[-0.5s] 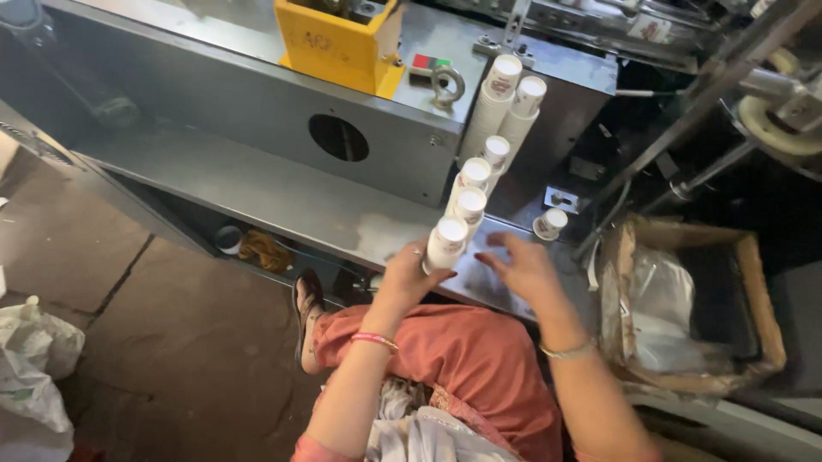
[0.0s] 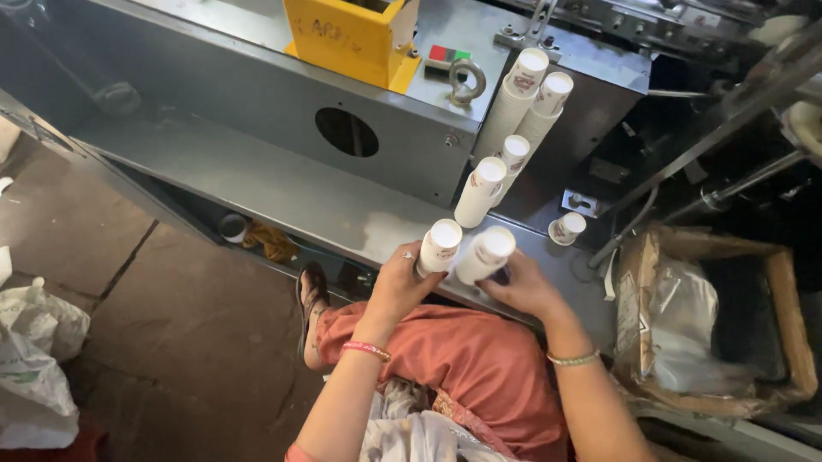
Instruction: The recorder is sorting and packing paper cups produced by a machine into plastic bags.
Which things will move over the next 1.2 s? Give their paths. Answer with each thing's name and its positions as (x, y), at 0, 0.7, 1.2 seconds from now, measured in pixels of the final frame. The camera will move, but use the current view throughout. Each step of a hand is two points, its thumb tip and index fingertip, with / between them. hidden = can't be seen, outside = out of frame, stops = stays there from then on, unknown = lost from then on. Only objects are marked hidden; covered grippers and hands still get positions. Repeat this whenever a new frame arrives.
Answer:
stack of white paper cups: (439, 248) (461, 251) (460, 250)
stack of white paper cups: (484, 255) (494, 269) (485, 282)
left hand: (444, 273)/(432, 243) (446, 280)/(438, 258) (476, 304)/(461, 281)
right hand: (478, 280)/(482, 253) (488, 303)/(493, 272) (475, 312)/(486, 286)

